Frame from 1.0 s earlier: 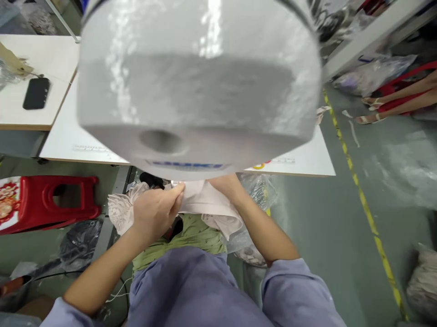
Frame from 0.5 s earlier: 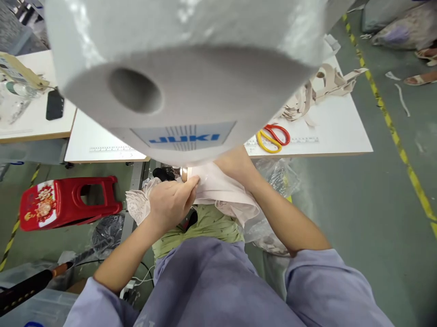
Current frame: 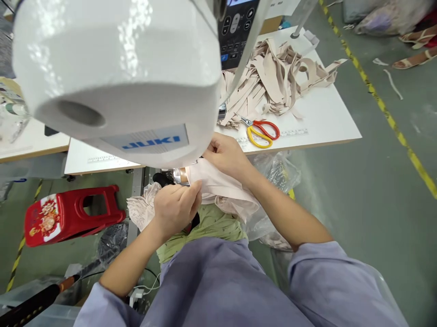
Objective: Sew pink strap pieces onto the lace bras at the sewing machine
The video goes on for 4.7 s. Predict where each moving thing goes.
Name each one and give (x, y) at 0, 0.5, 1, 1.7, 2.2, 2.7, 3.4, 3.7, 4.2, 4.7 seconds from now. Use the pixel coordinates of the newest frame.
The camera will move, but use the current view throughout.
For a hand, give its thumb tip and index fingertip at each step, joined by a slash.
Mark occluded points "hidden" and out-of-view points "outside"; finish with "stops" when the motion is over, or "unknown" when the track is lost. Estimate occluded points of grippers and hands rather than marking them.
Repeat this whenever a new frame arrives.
pale pink lace bra: (217, 188) (206, 200) (201, 222) (197, 240) (181, 224) (219, 241) (193, 262) (186, 264) (196, 246) (198, 237)
pink strap piece: hidden hidden hidden hidden hidden hidden (200, 213) (199, 226) (205, 208) (204, 202)
left hand: (197, 190)/(201, 184) (176, 195)/(179, 183) (201, 223)/(196, 209) (195, 237)/(190, 244) (135, 210)/(140, 221) (222, 231)/(215, 237) (194, 229)/(196, 233) (200, 228)/(195, 240) (198, 216)/(192, 229) (195, 216)/(194, 222)
right hand: (198, 148)/(201, 152) (203, 160)/(203, 166) (204, 212)/(202, 212) (213, 231)/(205, 223) (257, 235)/(257, 236) (223, 161)/(220, 156) (214, 211)/(209, 215) (206, 221)/(201, 220) (209, 197)/(206, 198) (195, 217)/(189, 216)

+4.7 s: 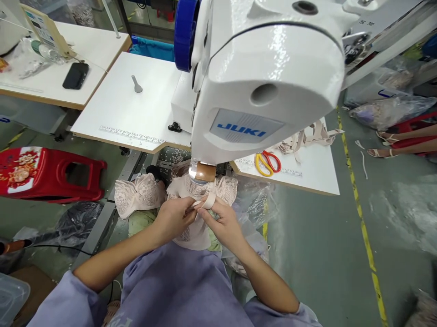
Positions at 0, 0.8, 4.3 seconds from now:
pale pink lace bra: (194, 229) (201, 212) (210, 192)
pink strap piece: (208, 200) (222, 178) hidden
left hand: (195, 210)/(191, 216) (197, 196)/(209, 189) (196, 180)/(203, 177)
right hand: (199, 209)/(192, 208) (222, 173)/(210, 176) unknown

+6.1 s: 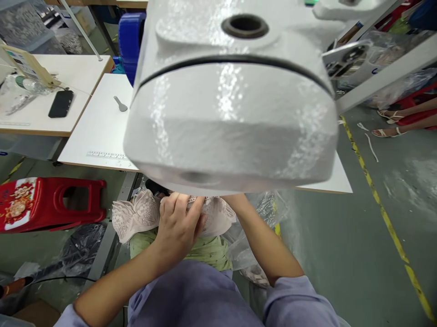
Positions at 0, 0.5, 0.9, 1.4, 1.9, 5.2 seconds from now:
pale pink lace bra: (212, 214) (203, 213) (198, 212) (201, 209) (208, 221) (167, 240)
left hand: (202, 213)/(203, 193) (187, 204)/(181, 188) (195, 206)/(181, 191) (198, 205)/(180, 186) (195, 213)/(179, 195) (179, 254)/(173, 254)

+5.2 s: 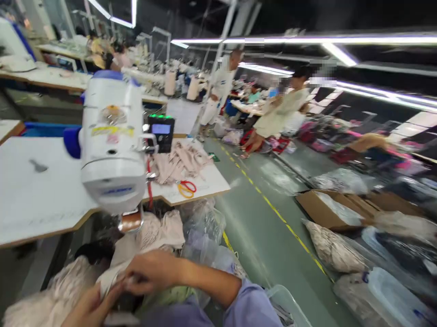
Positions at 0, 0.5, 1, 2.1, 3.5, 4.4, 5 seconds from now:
pale pink lace bra: (116, 277) (111, 266) (114, 271) (123, 261) (126, 259) (111, 237) (118, 232)
left hand: (129, 278)/(125, 291) (123, 263)/(127, 264) (133, 271)/(136, 273) (136, 269)/(130, 281) (122, 261)/(127, 256) (128, 253)/(138, 234) (133, 247)/(141, 223)
right hand: (130, 286)/(128, 277) (135, 266)/(129, 266) (140, 267)/(140, 270) (148, 262)/(147, 257) (145, 253)/(142, 253) (143, 217)/(148, 219) (144, 219)/(141, 222)

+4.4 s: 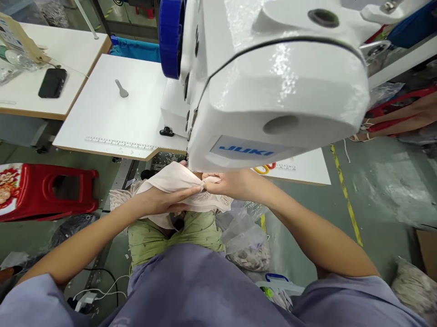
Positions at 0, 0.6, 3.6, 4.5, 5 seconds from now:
pale pink lace bra: (174, 186) (180, 183) (181, 183) (198, 229) (185, 211)
left hand: (187, 206)/(199, 192) (192, 202)/(206, 183) (197, 196)/(196, 171) (197, 216)/(192, 227) (190, 212)/(191, 224)
right hand: (213, 180)/(219, 186) (210, 181)/(204, 181) (207, 153)/(207, 144) (195, 221)/(197, 230) (195, 216)/(195, 208)

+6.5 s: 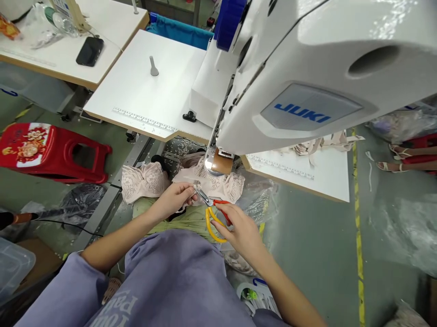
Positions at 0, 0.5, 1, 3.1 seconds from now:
pale pink lace bra: (190, 189) (185, 187) (184, 188) (185, 230)
red and yellow scissors: (215, 214) (216, 221) (211, 214) (305, 159)
left hand: (197, 190)/(196, 198) (195, 186)/(190, 196) (193, 186)/(190, 197) (186, 284)/(189, 226)
right hand: (215, 220)/(214, 207) (218, 231)/(215, 212) (212, 217)/(209, 204) (217, 234)/(209, 238)

